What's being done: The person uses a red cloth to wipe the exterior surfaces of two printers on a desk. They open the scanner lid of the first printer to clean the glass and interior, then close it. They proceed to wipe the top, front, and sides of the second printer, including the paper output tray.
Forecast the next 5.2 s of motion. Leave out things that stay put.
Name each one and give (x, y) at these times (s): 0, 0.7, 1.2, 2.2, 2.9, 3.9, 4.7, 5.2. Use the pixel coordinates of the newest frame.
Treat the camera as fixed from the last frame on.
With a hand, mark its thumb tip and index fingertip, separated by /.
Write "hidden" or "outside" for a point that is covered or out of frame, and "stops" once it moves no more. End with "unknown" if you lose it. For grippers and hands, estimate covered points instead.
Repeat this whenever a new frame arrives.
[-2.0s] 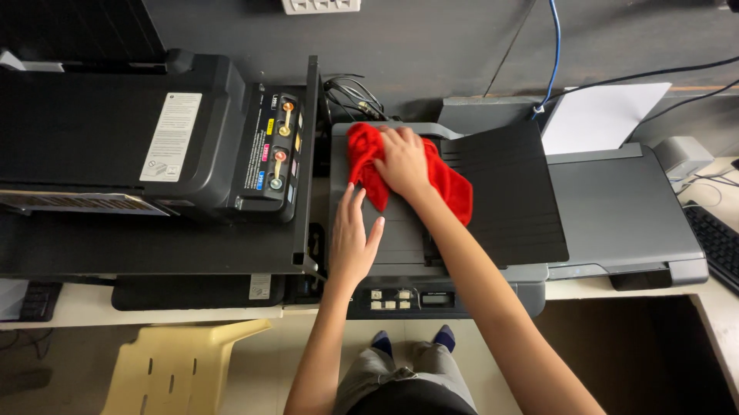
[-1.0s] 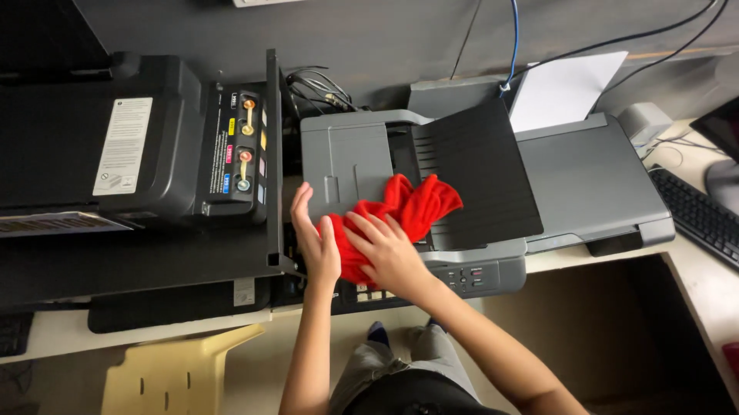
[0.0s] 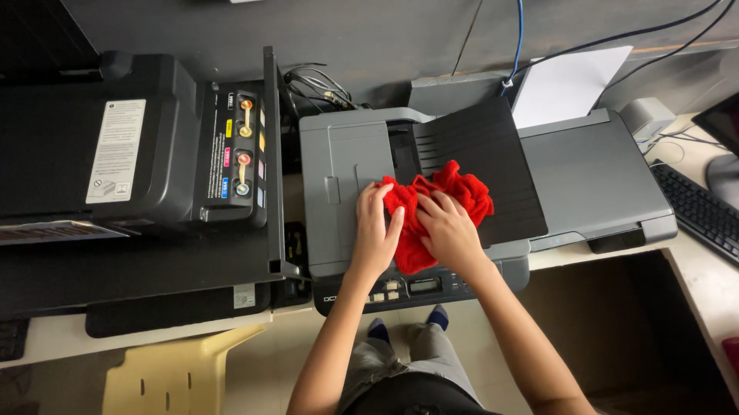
red cloth: (433, 213) (424, 180) (432, 193) (442, 218) (416, 149) (467, 208) (523, 205) (515, 219)
left hand: (402, 209)/(390, 185) (397, 207)/(386, 184) (392, 205)/(385, 188) (393, 207)/(387, 187) (405, 211)/(396, 192) (426, 227)/(417, 198) (424, 222)/(428, 216) (416, 220)/(420, 216)
right hand: (425, 237)/(416, 208) (419, 198)/(409, 177) (424, 203)/(403, 181) (434, 241)/(414, 221) (397, 143)/(392, 127) (443, 184)/(440, 164) (515, 220)/(504, 197) (498, 241)/(484, 206)

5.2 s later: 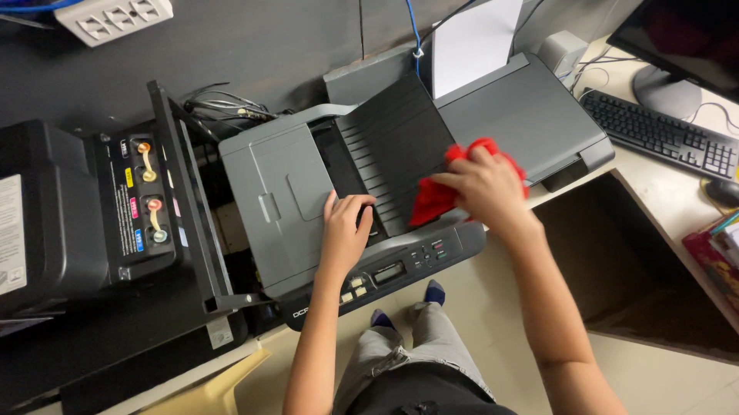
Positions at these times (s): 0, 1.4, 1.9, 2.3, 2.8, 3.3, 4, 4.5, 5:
red cloth: (466, 182) (435, 173) (447, 144) (420, 155) (399, 136) (398, 137) (452, 196) (486, 222) (408, 248)
dark folding document feeder flap: (402, 150) (402, 150) (402, 150) (402, 150) (402, 150) (402, 150) (402, 150) (430, 159) (355, 175)
left hand: (369, 207)/(372, 203) (370, 205)/(356, 180) (375, 208)/(360, 179) (374, 204)/(354, 177) (373, 205)/(359, 182) (374, 206)/(361, 185) (376, 206)/(366, 185) (441, 231)/(441, 211) (337, 254)/(347, 234)
right hand: (455, 209)/(433, 176) (408, 162)/(403, 154) (423, 126)/(416, 115) (381, 130)/(375, 124) (340, 154)/(344, 131) (350, 130)/(349, 127) (436, 196)/(430, 182) (496, 205)/(485, 188) (405, 241)/(384, 216)

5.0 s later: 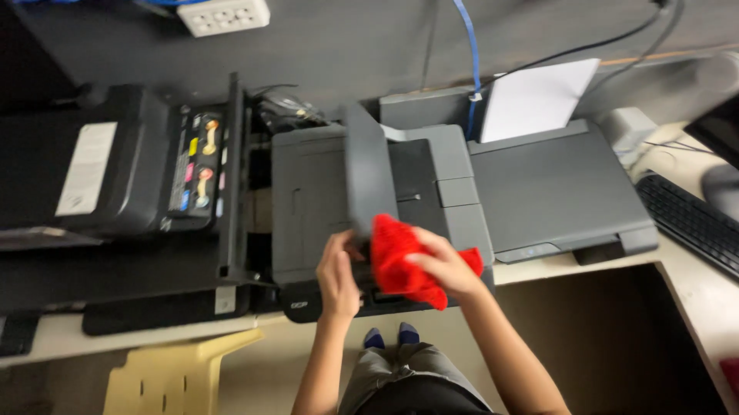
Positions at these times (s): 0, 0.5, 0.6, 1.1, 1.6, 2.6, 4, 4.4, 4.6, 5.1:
red cloth: (413, 263) (386, 244) (386, 237) (350, 200) (357, 214) (387, 286) (434, 253) (446, 264) (445, 251) (468, 116)
gray printer scanner lid: (379, 202) (379, 202) (379, 202) (379, 202) (379, 202) (379, 202) (379, 202) (379, 202) (360, 184) (355, 107)
dark folding document feeder flap: (368, 175) (333, 193) (333, 193) (333, 193) (333, 193) (333, 193) (333, 193) (333, 193) (333, 193) hidden
left hand: (346, 251)/(360, 236) (306, 254)/(291, 247) (306, 257)/(293, 247) (313, 246)/(295, 222) (291, 251)/(293, 237) (350, 292)/(352, 282) (401, 271)/(386, 258) (392, 273)/(375, 266) (402, 271)/(382, 257) (417, 190)/(403, 145)
right hand: (411, 255)/(398, 229) (381, 214)/(374, 196) (381, 211)/(378, 190) (316, 204)/(304, 177) (330, 222)/(323, 200) (354, 309)/(350, 294) (432, 261)/(425, 239) (438, 280)/(431, 268) (443, 262)/(431, 250) (463, 129)/(461, 95)

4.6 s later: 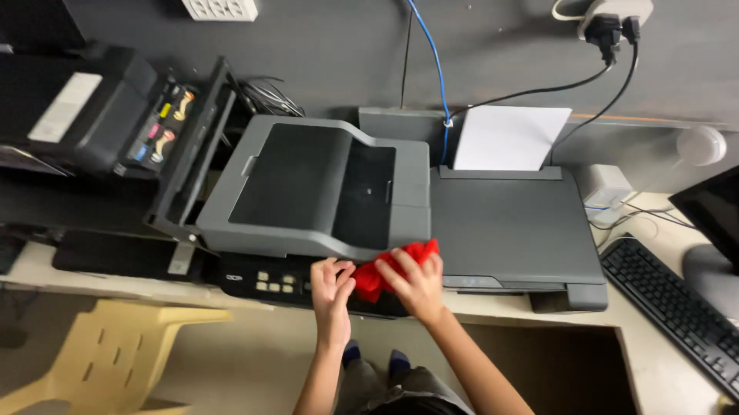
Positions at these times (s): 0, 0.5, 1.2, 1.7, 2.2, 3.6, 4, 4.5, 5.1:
red cloth: (393, 267) (414, 140) (409, 191) (394, 250) (383, 239) (337, 227) (353, 223) (315, 236) (302, 229)
gray printer scanner lid: (321, 190) (308, 117) (317, 131) stops
left hand: (349, 279)/(335, 262) (360, 201)/(346, 157) (350, 230)/(340, 189) (336, 252)/(329, 224) (335, 250)/(331, 248) (328, 256)/(328, 237) (307, 254)/(304, 238) (279, 256)/(280, 247) (280, 258)/(280, 250)
right hand: (390, 279)/(377, 263) (413, 153)/(402, 120) (405, 190)/(419, 164) (360, 276)/(366, 236) (408, 245)/(430, 228) (329, 195)/(340, 185) (378, 193)/(402, 170) (313, 198)/(323, 171) (280, 193)/(281, 164)

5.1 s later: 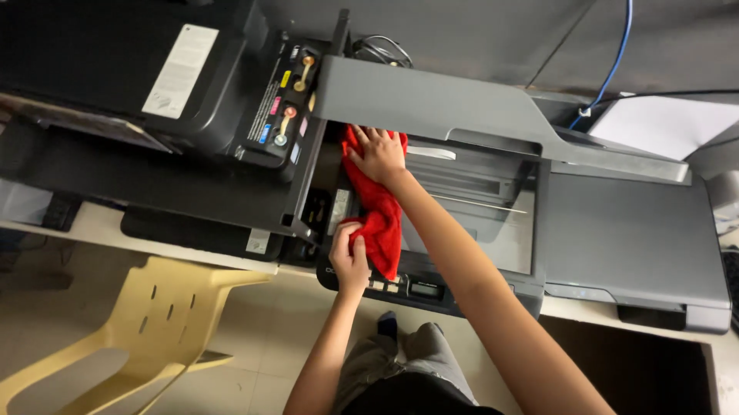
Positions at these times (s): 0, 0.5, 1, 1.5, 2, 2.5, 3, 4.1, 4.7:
red cloth: (376, 203) (372, 251) (463, 219) (385, 233) (511, 245) (453, 259) (430, 259) (481, 235) (474, 131)
gray printer scanner lid: (494, 115) (494, 115) (494, 115) (494, 115) (494, 115) (494, 115) (494, 115) (494, 115) (456, 116)
left hand: (359, 235)/(360, 226) (369, 263)/(371, 255) (408, 248)/(408, 238) (382, 247)/(383, 241) (476, 260)/(474, 250) (420, 263)/(417, 259) (414, 265)/(411, 262) (479, 234)/(481, 200) (443, 130)/(445, 79)
right hand: (348, 156)/(352, 122) (377, 258)/(352, 233) (457, 198)/(477, 171) (383, 237)/(369, 207) (508, 241)/(536, 219) (438, 262)/(454, 234) (434, 277)/(431, 242) (479, 248)/(495, 217) (444, 153)/(472, 106)

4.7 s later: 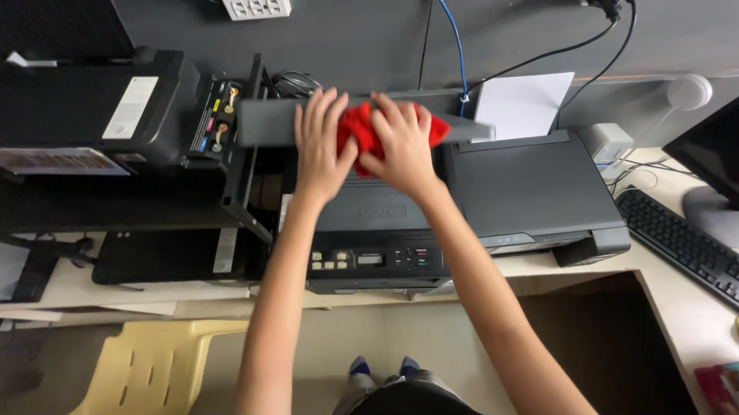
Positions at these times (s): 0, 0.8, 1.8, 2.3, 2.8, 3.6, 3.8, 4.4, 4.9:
red cloth: (381, 133) (391, 219) (392, 244) (390, 257) (406, 258) (424, 169) (421, 188) (455, 282) (313, 291)
gray printer scanner lid: (360, 122) (370, 163) (372, 178) (374, 188) stops
left hand: (356, 136)/(344, 96) (347, 217)/(357, 181) (353, 233)/(364, 211) (362, 239)/(376, 219) (364, 247)/(380, 228) (375, 261)/(378, 234) (376, 260)/(380, 235) (350, 290)/(355, 284) (280, 305)/(278, 290)
right hand: (363, 156)/(372, 113) (376, 240)/(388, 213) (378, 266)/(389, 240) (385, 277)/(390, 252) (417, 267)/(422, 242) (406, 190)/(415, 159) (414, 208)/(415, 177) (438, 305)/(459, 285) (306, 317)/(285, 297)

